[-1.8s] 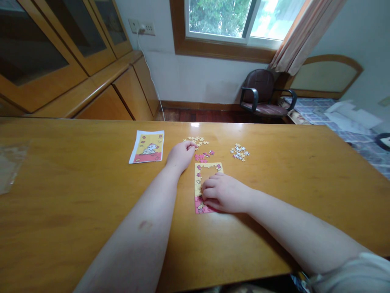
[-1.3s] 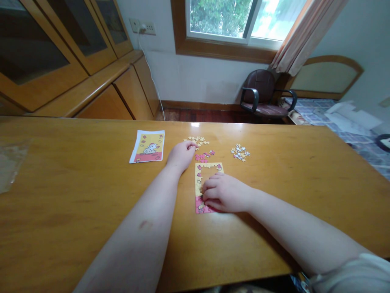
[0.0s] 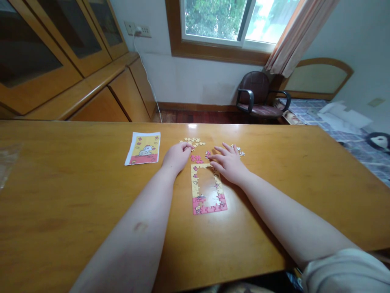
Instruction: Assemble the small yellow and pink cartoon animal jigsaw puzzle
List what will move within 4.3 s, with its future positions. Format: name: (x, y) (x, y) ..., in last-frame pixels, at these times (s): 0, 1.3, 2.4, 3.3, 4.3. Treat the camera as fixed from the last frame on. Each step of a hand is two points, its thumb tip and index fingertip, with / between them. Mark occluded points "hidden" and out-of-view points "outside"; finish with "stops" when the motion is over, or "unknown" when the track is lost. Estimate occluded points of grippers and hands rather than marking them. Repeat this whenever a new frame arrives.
pink and white puzzle piece: (207, 156) (222, 165) (205, 197) stops
right hand: (212, 163)/(209, 159) (224, 165)/(217, 163) (211, 200)/(206, 199) (209, 202)/(205, 200) (208, 204)/(203, 199)

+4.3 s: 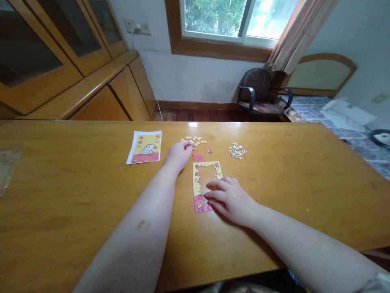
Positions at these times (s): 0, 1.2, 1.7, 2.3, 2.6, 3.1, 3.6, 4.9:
pink and white puzzle piece: (210, 151) (210, 151) (209, 151) (226, 167) (223, 182) (214, 192) (215, 193) (214, 195)
right hand: (210, 202)/(205, 197) (228, 172)/(222, 169) (211, 154)/(205, 151) (225, 170)/(224, 162) (223, 186)/(225, 183) (218, 192)/(215, 189) (221, 189)/(217, 189) (219, 199)/(215, 201)

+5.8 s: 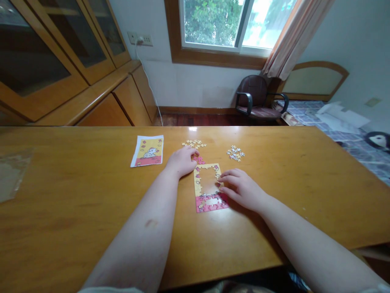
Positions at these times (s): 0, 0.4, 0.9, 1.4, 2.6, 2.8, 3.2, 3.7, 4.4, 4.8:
pink puzzle piece: (197, 159) (198, 158) (201, 156) (213, 170) (207, 199) stops
left hand: (193, 161)/(199, 157) (198, 158)/(196, 158) (200, 158)/(199, 157) (212, 171)/(208, 166) (193, 145)/(192, 151) (194, 146)/(193, 151) (194, 146)/(193, 151) (194, 146)/(193, 151) (199, 157)/(201, 156) (201, 160)/(201, 160)
right hand: (221, 189)/(218, 184) (221, 189)/(217, 186) (223, 185)/(219, 184) (221, 174)/(218, 172) (210, 200)/(208, 200) (210, 201)/(209, 200) (210, 202)/(209, 201) (210, 208)/(205, 206) (206, 214)/(203, 205) (216, 194)/(212, 191)

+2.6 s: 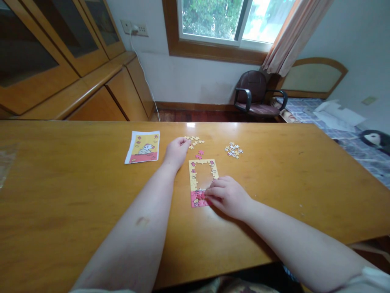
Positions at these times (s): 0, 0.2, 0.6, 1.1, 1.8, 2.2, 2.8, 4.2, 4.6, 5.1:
pink puzzle piece: (198, 156) (198, 156) (198, 156) (198, 156) (198, 155) (199, 156) (199, 155) (215, 173) (216, 194) (217, 196)
left hand: (190, 142)/(189, 147) (190, 142)/(189, 148) (191, 143)/(190, 148) (191, 143)/(190, 148) (196, 153)/(198, 152) (198, 157)/(197, 156) (198, 157)/(198, 157) (212, 175)/(211, 165) (202, 151)/(201, 153) (198, 149)/(197, 151)
right hand: (206, 198)/(205, 197) (206, 198)/(205, 198) (206, 199)/(206, 199) (206, 205)/(202, 204) (203, 212)/(199, 203) (213, 191)/(209, 189) (215, 185)/(211, 185) (219, 176)/(217, 175) (220, 195)/(218, 196) (221, 197)/(218, 197)

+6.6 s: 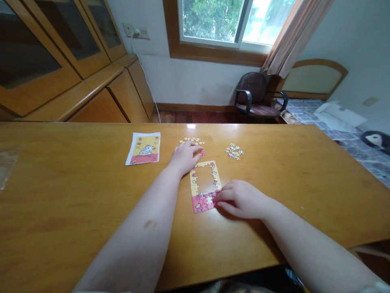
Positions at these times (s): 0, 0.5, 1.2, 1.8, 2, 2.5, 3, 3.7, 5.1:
pink puzzle piece: (203, 152) (201, 153) (200, 150) (200, 153) (199, 153) (199, 155) (200, 155) (199, 156) (214, 172)
left hand: (201, 154)/(202, 150) (201, 156)/(201, 153) (198, 156)/(200, 150) (200, 155)/(200, 150) (200, 156)/(199, 154) (200, 157)/(200, 156) (197, 154)/(197, 150) (200, 157)/(198, 155) (215, 174)/(209, 164)
right hand: (220, 205)/(215, 206) (218, 204)/(215, 202) (218, 204)/(215, 203) (217, 204)/(215, 203) (218, 204)/(215, 203) (217, 203)/(214, 202) (218, 203)/(215, 203) (218, 202)/(214, 202) (218, 177)/(217, 173)

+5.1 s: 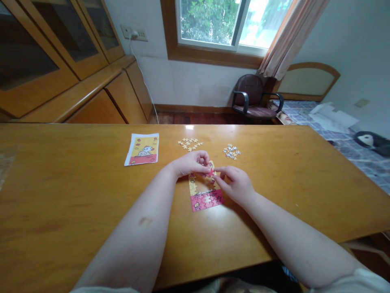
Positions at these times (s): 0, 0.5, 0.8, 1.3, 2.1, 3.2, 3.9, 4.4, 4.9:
pink puzzle piece: (211, 172) (208, 197) (207, 197) (208, 198) (207, 199) hidden (208, 199) stops
pile of white puzzle pieces: (232, 151) (232, 151) (232, 151) (232, 151) (232, 151) (232, 151) (232, 151) (230, 151) (225, 170)
left hand: (212, 173)/(207, 164) (195, 146)/(190, 153) stops
right hand: (215, 177)/(214, 173) (213, 200)/(210, 196) (212, 201)/(209, 198) (213, 201)/(209, 197) (209, 208)/(203, 198) (205, 230)/(192, 198) (229, 167)/(228, 158) (220, 159)/(228, 143) (214, 172)/(215, 158)

